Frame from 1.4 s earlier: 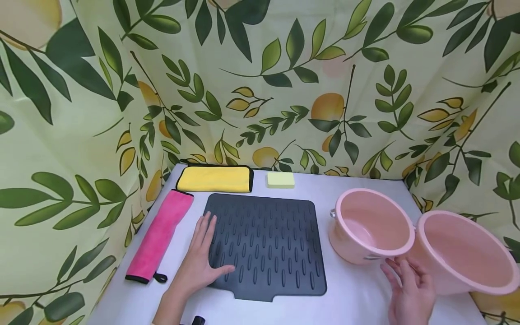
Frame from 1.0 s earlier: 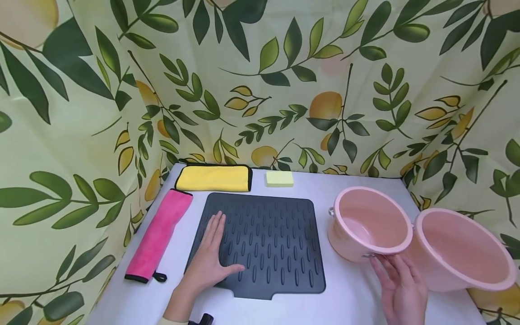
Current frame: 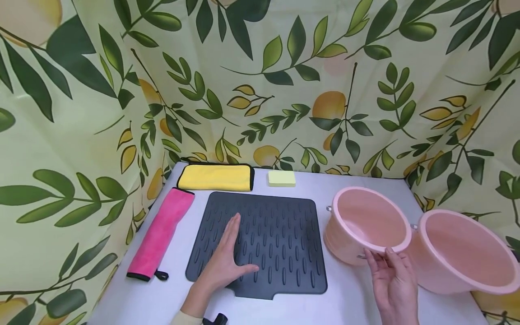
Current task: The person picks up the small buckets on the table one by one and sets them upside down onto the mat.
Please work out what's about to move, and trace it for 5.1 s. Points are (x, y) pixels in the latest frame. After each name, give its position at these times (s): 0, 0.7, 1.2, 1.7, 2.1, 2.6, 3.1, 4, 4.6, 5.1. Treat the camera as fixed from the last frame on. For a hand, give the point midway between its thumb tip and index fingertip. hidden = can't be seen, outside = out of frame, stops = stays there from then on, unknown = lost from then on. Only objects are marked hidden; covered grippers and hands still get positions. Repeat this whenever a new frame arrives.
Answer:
small pink plastic bucket: (366, 226) (351, 222) (335, 220) (325, 220) (317, 218) (302, 218) (293, 221) (284, 220) (274, 217) (253, 215)
left hand: (251, 242) (258, 241) (258, 242) (263, 240) (265, 238) (268, 233) (267, 232) (259, 224) (248, 221) (228, 219)
right hand: (396, 244) (391, 242) (374, 241) (366, 238) (359, 237) (344, 236) (337, 241) (325, 241) (325, 246) (346, 245)

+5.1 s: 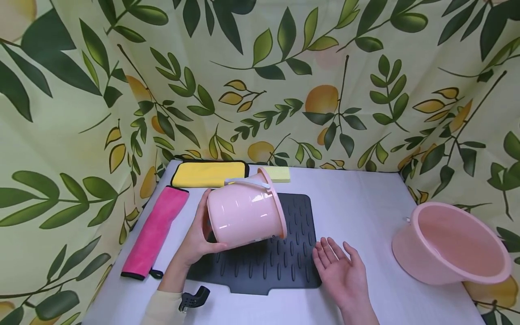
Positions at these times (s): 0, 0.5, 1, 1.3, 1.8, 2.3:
small pink plastic bucket: (246, 212) (221, 216) (197, 211) (191, 212) (189, 214) (205, 215)
left hand: (220, 217) (195, 221) (169, 219) (163, 221) (166, 222) (190, 214)
right hand: (339, 240) (349, 241) (354, 244) (358, 245) (362, 244) (366, 243)

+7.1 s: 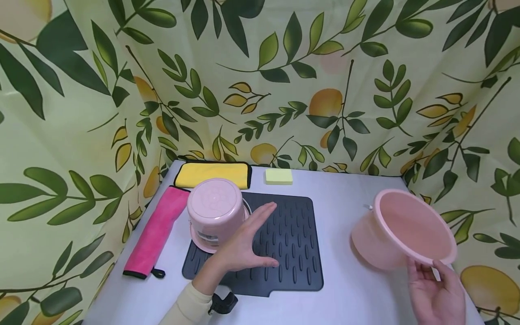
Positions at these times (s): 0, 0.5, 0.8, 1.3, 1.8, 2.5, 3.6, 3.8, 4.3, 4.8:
larger pink plastic bucket: hidden (371, 223) (359, 221) (339, 220) (326, 222) (315, 226) (310, 224) (311, 224) (303, 219) (292, 214)
left hand: (280, 236) (285, 239) (286, 241) (285, 244) (291, 245) (288, 238) (283, 234) (284, 236) (277, 229) (266, 222)

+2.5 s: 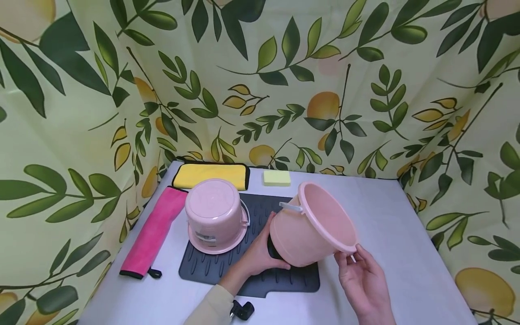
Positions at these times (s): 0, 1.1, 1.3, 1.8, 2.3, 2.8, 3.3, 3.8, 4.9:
larger pink plastic bucket: (312, 227) (306, 225) (308, 225) (300, 220) (289, 214) (288, 218) (286, 219) (290, 224) (283, 223)
left hand: (284, 239) (279, 235) (281, 236) (274, 229) (263, 222) (269, 227) (274, 230) (287, 230) (300, 219)
right hand: (359, 242) (349, 242) (347, 242) (338, 248) (353, 244) (361, 241) (362, 240) (363, 241) (362, 247)

